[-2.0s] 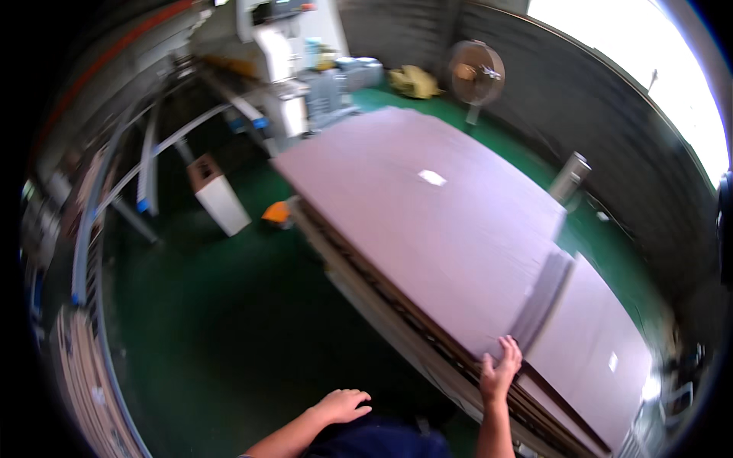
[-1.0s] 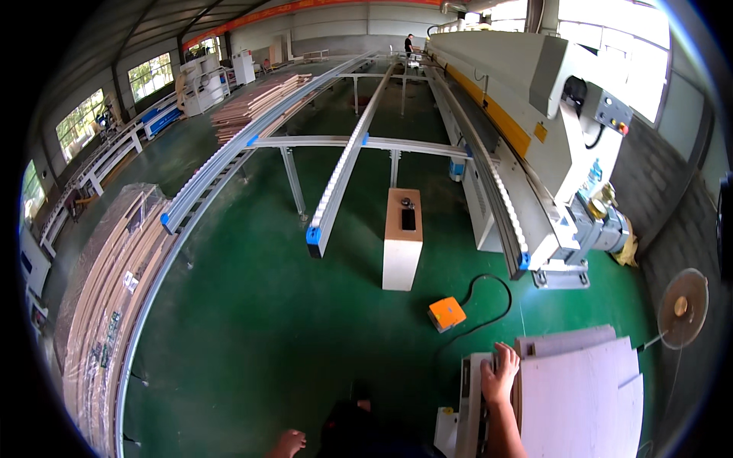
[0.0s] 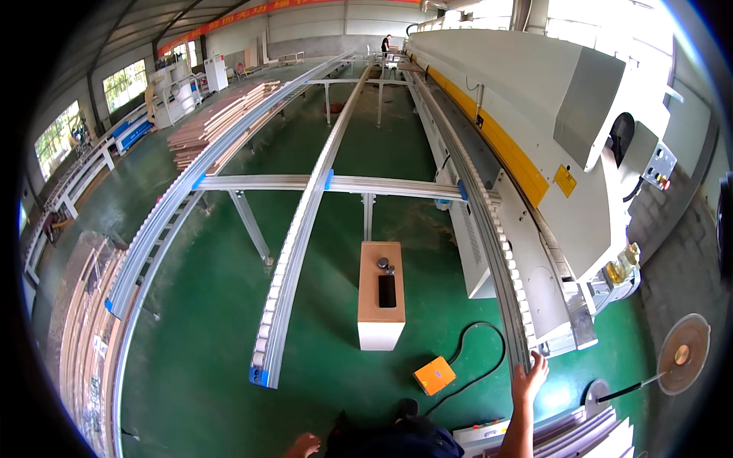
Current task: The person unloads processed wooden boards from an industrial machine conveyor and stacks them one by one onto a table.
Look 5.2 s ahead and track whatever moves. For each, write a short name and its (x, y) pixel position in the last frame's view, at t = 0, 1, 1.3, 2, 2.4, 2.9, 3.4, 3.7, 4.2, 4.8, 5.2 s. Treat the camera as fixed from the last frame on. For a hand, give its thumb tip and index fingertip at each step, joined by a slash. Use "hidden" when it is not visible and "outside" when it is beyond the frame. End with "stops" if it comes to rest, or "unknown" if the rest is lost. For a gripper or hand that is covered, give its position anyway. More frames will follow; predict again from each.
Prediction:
left hand: (322, 441)/(320, 440) (333, 405)/(331, 406) (328, 413)/(330, 409) (337, 396)/(335, 398) stops
right hand: (520, 369)/(532, 355) (508, 338)/(521, 319) (509, 336)/(521, 321) (520, 331)/(527, 322) stops

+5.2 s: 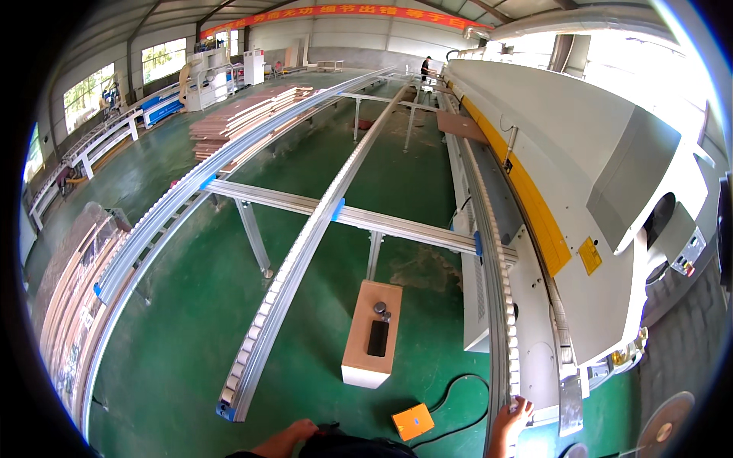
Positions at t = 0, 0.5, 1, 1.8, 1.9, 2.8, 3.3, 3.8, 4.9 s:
brown wooden board with white label: (462, 126) (462, 126) (462, 126) (462, 126) (462, 126) (462, 126) (462, 126) (462, 126) (563, 301)
left hand: (317, 430)/(314, 431) (316, 431)/(313, 432) (318, 431)/(314, 434) (306, 431)/(306, 431) (306, 431)/(305, 431) (298, 426)/(297, 425) (302, 435)/(300, 431) (317, 421)/(315, 420) (317, 429)/(312, 432)
right hand: (509, 411)/(518, 401) (509, 408)/(517, 399) (520, 401)/(525, 394) (526, 402)/(528, 396) (526, 402)/(528, 396) (477, 377)/(483, 373) (465, 335)/(467, 332) (472, 309)/(466, 312) (464, 359)/(455, 357)

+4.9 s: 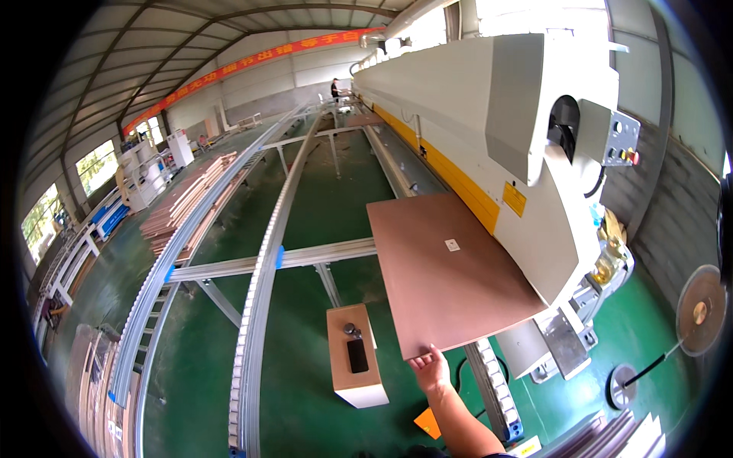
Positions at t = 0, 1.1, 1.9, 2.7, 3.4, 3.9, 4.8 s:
brown wooden board with white label: (450, 263) (510, 367) outside hidden hidden hidden hidden
left hand: (339, 456)/outside (383, 318)/(399, 322) (416, 405)/(432, 399) outside unknown
right hand: (432, 346)/(425, 348) outside outside unknown

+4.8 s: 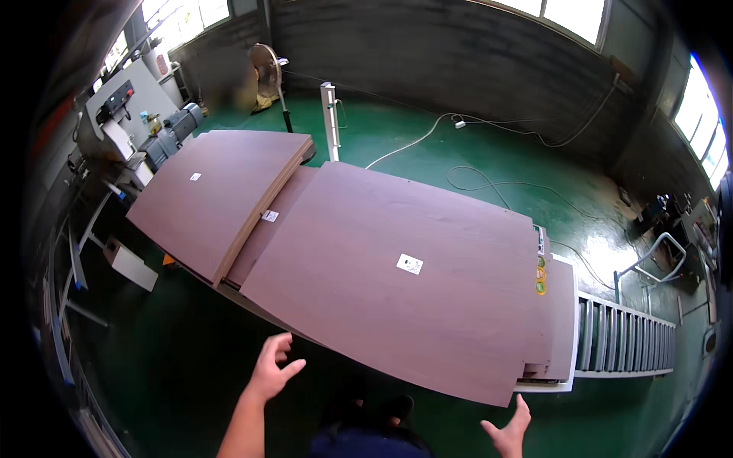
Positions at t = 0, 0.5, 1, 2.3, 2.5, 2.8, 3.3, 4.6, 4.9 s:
brown wooden board with white label: (395, 275) (406, 262) (390, 244) stops
brown wooden board with white label: hidden hidden (92, 191) (92, 191) (92, 191) (92, 191) (92, 191) (124, 195) (127, 201)
left hand: (305, 360)/(294, 332) (314, 319)/(308, 294) (317, 367)/(320, 352) (189, 385)/(196, 387) (178, 375)/(182, 378) (128, 323)/(131, 325) (100, 262)/(102, 263) (114, 200)/(116, 206) (115, 205)/(117, 212)
right hand: (481, 422)/(517, 391) (496, 379)/(517, 351) (437, 354)/(461, 326) (119, 255)/(121, 258) (119, 244)/(120, 246) (121, 221)/(123, 223) (120, 222)/(124, 224) (137, 250)/(138, 258) (146, 261)/(144, 272)

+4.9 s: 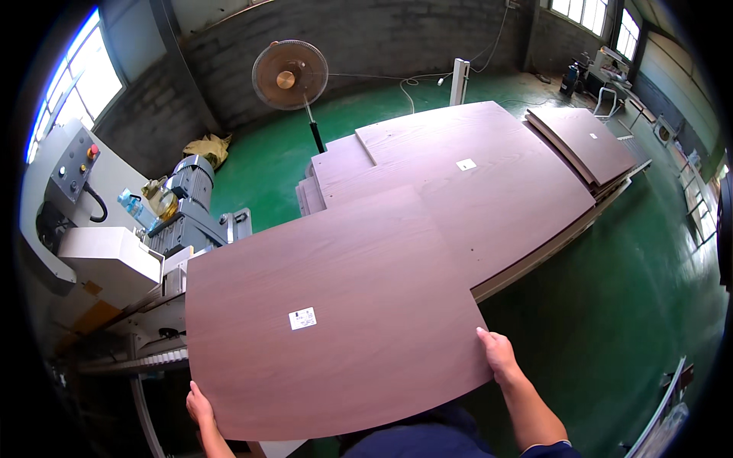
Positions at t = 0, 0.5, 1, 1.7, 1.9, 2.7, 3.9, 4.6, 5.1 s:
brown wooden board with white label: (326, 313) (412, 281) (465, 199) (495, 144) (492, 138) (278, 258) stops
left hand: (190, 382)/(198, 390) (243, 356)/(250, 366) (308, 320)/(289, 322) (352, 260)/(329, 268) (358, 257)/(333, 265) (368, 398)/(367, 406) (368, 447)/(372, 448) outside (180, 450)/(180, 453)
right hand: (480, 331)/(481, 349) (544, 307)/(537, 319) (573, 254)/(574, 254) (557, 184)/(558, 185) (557, 183)/(559, 184) (434, 270)/(426, 251) (359, 390)/(355, 389) (270, 393)/(270, 395) (232, 390)/(233, 388)

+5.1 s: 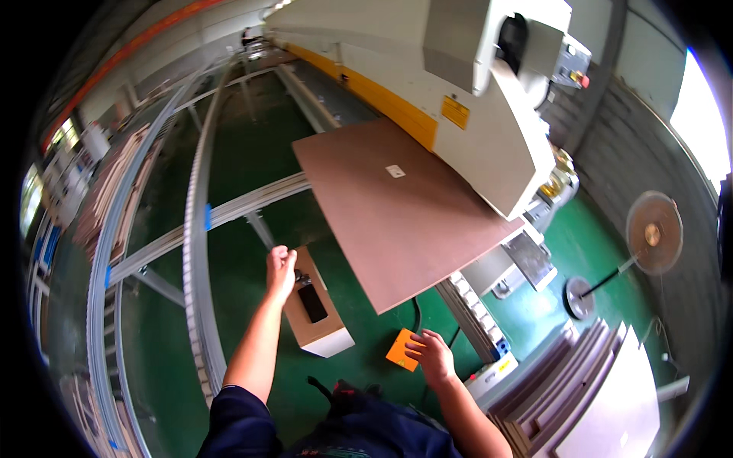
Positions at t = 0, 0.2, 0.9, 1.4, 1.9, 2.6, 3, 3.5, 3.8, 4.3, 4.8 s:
brown wooden board with white label: (401, 200) (401, 200) (509, 287) (548, 346) (568, 397) (592, 439) (607, 457) (624, 448) (629, 441) (631, 436) (622, 428)
left hand: (292, 253)/(284, 249) (296, 224)/(286, 217) (340, 196)/(327, 186) (364, 220)/(344, 204) (385, 252)/(360, 233) (420, 326)/(399, 307) (491, 382)/(482, 363) (544, 412)/(540, 393) (563, 418)/(560, 399) (569, 420)/(566, 401) (569, 424)/(564, 409)
right hand: (427, 336)/(422, 330) (428, 340)/(422, 333) (462, 406)/(458, 409) (485, 457)/(485, 454) outside outside outside outside outside outside unknown

